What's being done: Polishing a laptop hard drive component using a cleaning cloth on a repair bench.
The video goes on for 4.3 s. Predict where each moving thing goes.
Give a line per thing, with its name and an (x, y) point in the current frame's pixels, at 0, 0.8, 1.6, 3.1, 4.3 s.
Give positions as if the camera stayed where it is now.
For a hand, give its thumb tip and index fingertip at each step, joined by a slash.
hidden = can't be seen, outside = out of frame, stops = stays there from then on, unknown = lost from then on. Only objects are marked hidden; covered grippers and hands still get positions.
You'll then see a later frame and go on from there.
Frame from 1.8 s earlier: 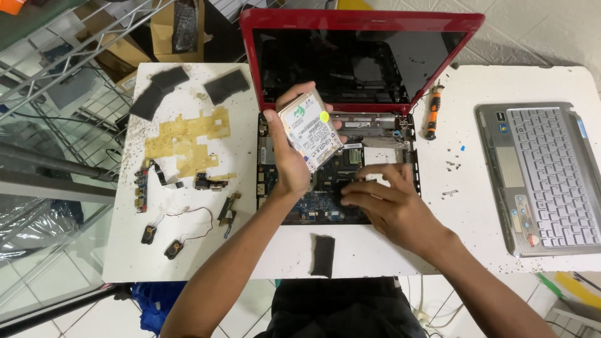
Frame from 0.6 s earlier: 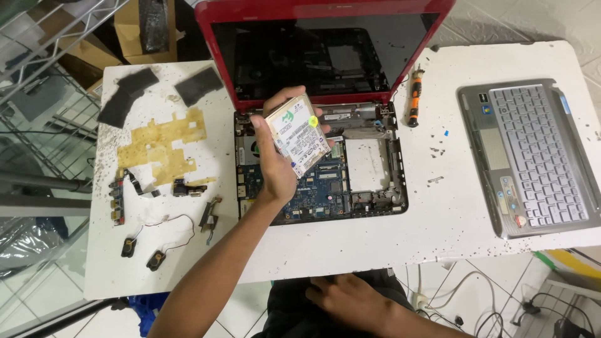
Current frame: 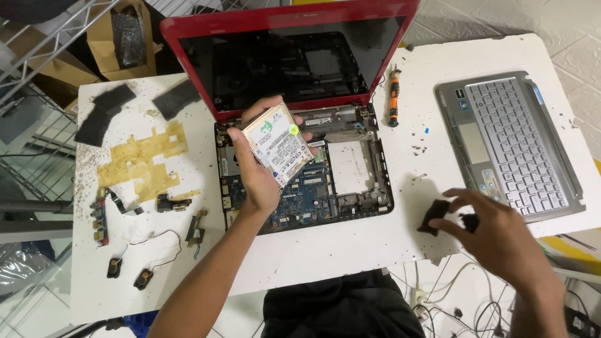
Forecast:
laptop hard drive with white label: (278, 145) (299, 174) (291, 165) (307, 144) (308, 149)
small black cleaning cloth: (470, 223) (297, 142) (289, 157) (295, 149) (299, 156)
left hand: (235, 135)/(280, 103) (281, 155)/(273, 124) (269, 146)/(282, 118) (283, 176)/(325, 129) (301, 187)/(325, 127)
right hand: (439, 228)/(440, 202) (307, 154)/(296, 161) (308, 165)/(288, 170) (318, 161)/(298, 164) (315, 169)/(305, 171)

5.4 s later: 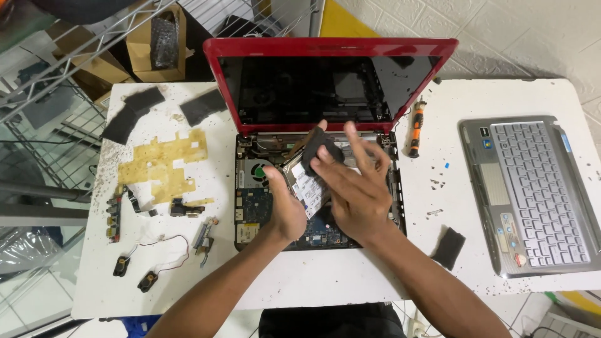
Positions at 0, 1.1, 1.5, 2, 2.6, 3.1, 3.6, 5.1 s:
laptop hard drive with white label: (306, 178) (289, 160) (287, 159) (293, 168) (290, 160) (283, 162) (289, 162) (297, 167)
small black cleaning cloth: (320, 150) (290, 174) (289, 182) (305, 172) (292, 189) (303, 178) (293, 190) (298, 200)
left hand: (280, 173)/(321, 122) (232, 151)/(291, 111) (232, 149)/(290, 111) (240, 149)/(298, 113) (236, 150)/(294, 114) (228, 149)/(282, 110) (234, 151)/(291, 115) (247, 154)/(306, 127)
right hand: (324, 165)/(311, 165) (301, 202)/(289, 202) (295, 207)/(283, 207) (315, 186)/(304, 185) (301, 210)/(293, 210) (316, 194)/(309, 187) (301, 208)/(290, 200) (287, 232)/(286, 212)

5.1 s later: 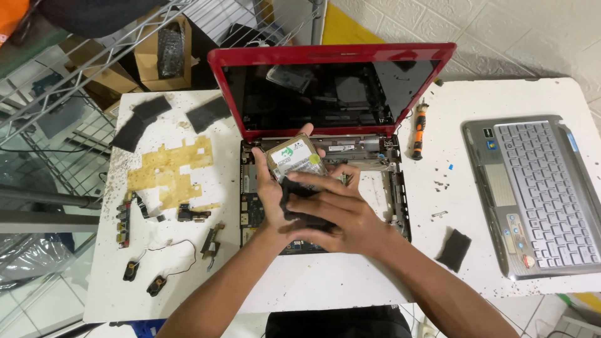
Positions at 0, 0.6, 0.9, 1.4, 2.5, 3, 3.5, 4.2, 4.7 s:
laptop hard drive with white label: (298, 169) (313, 180) (292, 163) (303, 183) (298, 162) (313, 187) (290, 161) (274, 158) (284, 162)
small black cleaning cloth: (299, 200) (297, 168) (287, 187) (299, 157) (296, 168) (313, 155) (291, 179) (296, 171) (306, 173)
left hand: (249, 157)/(306, 129) (249, 155)/(308, 125) (238, 143)/(297, 117) (257, 152)/(302, 130) (251, 142)/(308, 120) (290, 163)/(295, 147) (242, 140)/(302, 117) (223, 137)/(282, 110) (235, 140)/(291, 113)
right hand: (288, 231)/(287, 212) (299, 199)/(293, 184) (296, 212)/(289, 206) (302, 202)/(296, 164) (298, 205)/(292, 180) (310, 182)/(302, 165) (298, 200)/(293, 199) (308, 186)/(300, 188) (322, 181)/(311, 188)

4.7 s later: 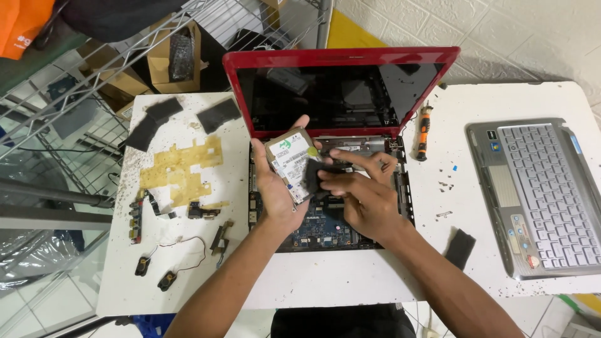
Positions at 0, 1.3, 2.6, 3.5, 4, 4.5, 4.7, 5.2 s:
laptop hard drive with white label: (295, 165) (294, 163) (322, 187) (332, 182) (334, 205) (339, 199) (334, 202) (339, 189)
small black cleaning cloth: (317, 176) (309, 183) (323, 160) (333, 162) (352, 186) (350, 176) (345, 184) (337, 195)
left hand: (248, 143)/(302, 118) (246, 144)/(300, 118) (280, 156)/(343, 128) (302, 165)/(349, 129) (374, 216)/(376, 158) (363, 249)/(369, 166) (353, 259)/(366, 168) (346, 252)/(358, 162)
right hand: (333, 183)/(322, 190) (312, 202)/(305, 187) (334, 174)/(318, 167) (343, 179)/(329, 175) (355, 211)/(346, 195) (353, 199)/(349, 190) (349, 198)/(346, 191) (337, 234)/(335, 206)

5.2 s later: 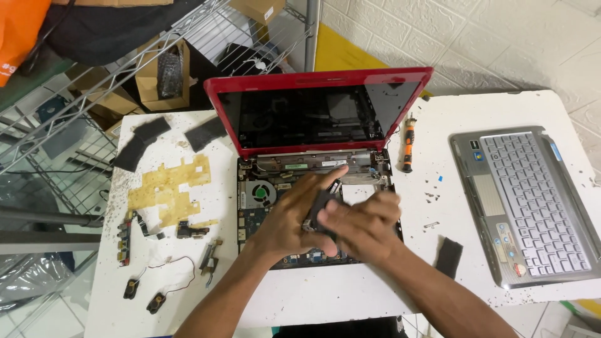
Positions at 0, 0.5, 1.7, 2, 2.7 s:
laptop hard drive with white label: (325, 204) (324, 211) (319, 216) (322, 224) (319, 229)
small black cleaning cloth: (323, 209) (327, 208) (327, 208) (335, 204) (330, 213)
left hand: (332, 266)/(343, 176) (330, 265)/(344, 182) (329, 270)/(347, 179) (331, 287)/(347, 191) (332, 283)/(345, 200)
right hand: (324, 248)/(322, 220) (338, 223)/(330, 214) (336, 218)/(325, 217) (344, 214)/(332, 208) (345, 229)/(337, 216)

